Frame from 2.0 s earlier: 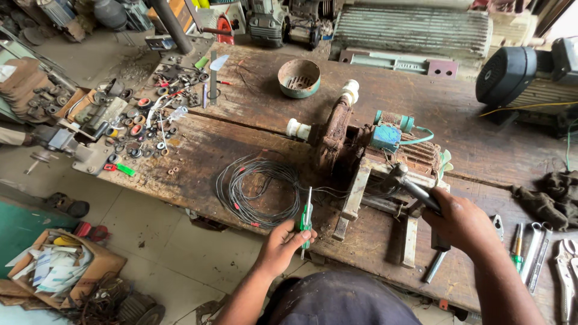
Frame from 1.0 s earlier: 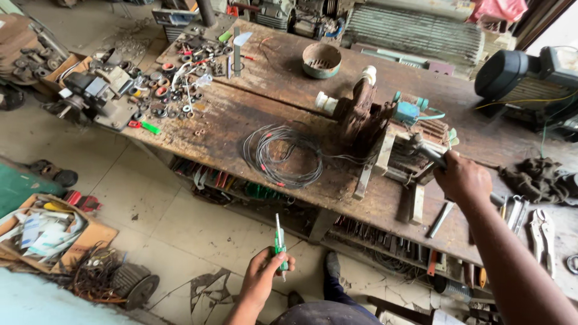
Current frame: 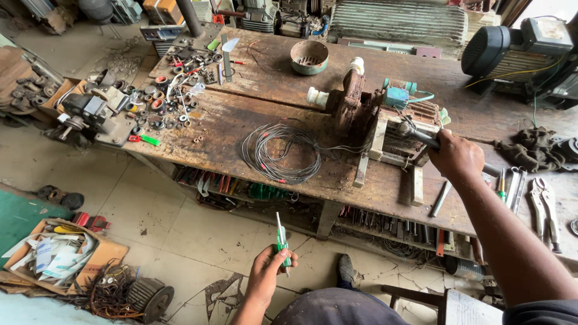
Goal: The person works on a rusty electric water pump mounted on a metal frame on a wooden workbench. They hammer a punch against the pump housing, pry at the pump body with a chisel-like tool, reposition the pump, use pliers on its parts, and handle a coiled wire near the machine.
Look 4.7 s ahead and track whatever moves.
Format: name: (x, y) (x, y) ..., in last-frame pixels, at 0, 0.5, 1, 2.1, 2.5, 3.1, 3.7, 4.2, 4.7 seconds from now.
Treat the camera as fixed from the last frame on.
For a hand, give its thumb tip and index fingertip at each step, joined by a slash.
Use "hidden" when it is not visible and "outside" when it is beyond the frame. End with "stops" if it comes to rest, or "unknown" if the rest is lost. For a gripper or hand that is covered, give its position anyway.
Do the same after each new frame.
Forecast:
metal hammer with dark grip: (436, 144) (437, 146) (436, 147) (478, 215) (465, 186) hidden hidden hidden hidden
green-handled screwdriver with metal chisel: (283, 242) (288, 237) (291, 237) (445, 202) (445, 166) (445, 166) hidden hidden hidden
left hand: (283, 250)/(289, 254) (287, 244)/(294, 249) (290, 244)/(296, 249) (443, 216)/(436, 214) (444, 211)/(439, 196) (236, 206)/(268, 188) (54, 200)/(107, 166) (18, 149)/(59, 142) (95, 119)/(103, 126)
right hand: (428, 141)/(440, 143) (428, 142)/(441, 144) (428, 145)/(440, 144) (461, 209)/(469, 204) (452, 190)/(470, 173) (262, 239)/(251, 204) (102, 201)/(90, 174) (76, 114)/(73, 97) (80, 119)/(99, 102)

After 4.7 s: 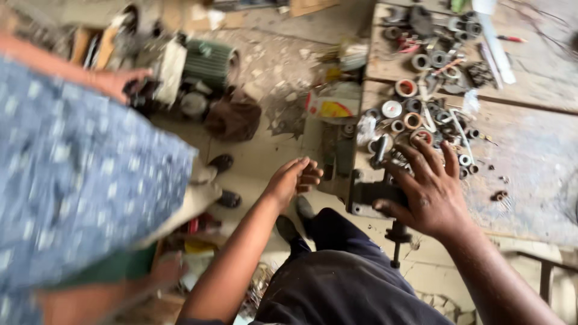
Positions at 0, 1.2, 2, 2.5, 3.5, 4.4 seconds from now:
left hand: (306, 157)/(315, 165) outside outside outside outside outside
right hand: (375, 203)/(385, 162) (317, 11)/(327, 1) outside outside outside (543, 50)/(544, 64)

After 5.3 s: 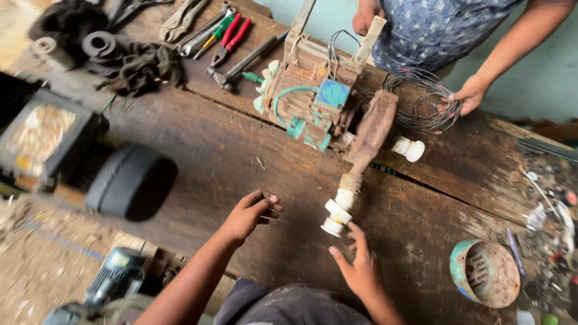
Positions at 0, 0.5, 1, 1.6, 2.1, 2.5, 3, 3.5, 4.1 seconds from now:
coil of wire with red tape: (421, 99) (421, 99) (421, 99) (421, 99) (421, 99) (421, 99) (421, 99) (214, 150) (233, 173)
left hand: (272, 197)/(276, 202) (285, 196)/(289, 200) (302, 211)/(303, 215) (287, 228)/(289, 232) (297, 236)/(296, 240) (307, 107)/(277, 54) (247, 8)/outside (260, 161)/(244, 127) (196, 188)/(148, 168)
right hand: (332, 249)/(351, 224) (344, 232)/(368, 213) (345, 176)/(365, 146) (365, 118)/(381, 94) (357, 211)/(367, 197) (375, 216)/(383, 202) (378, 243)/(383, 232) (374, 238)/(377, 228) (341, 227)/(347, 206)

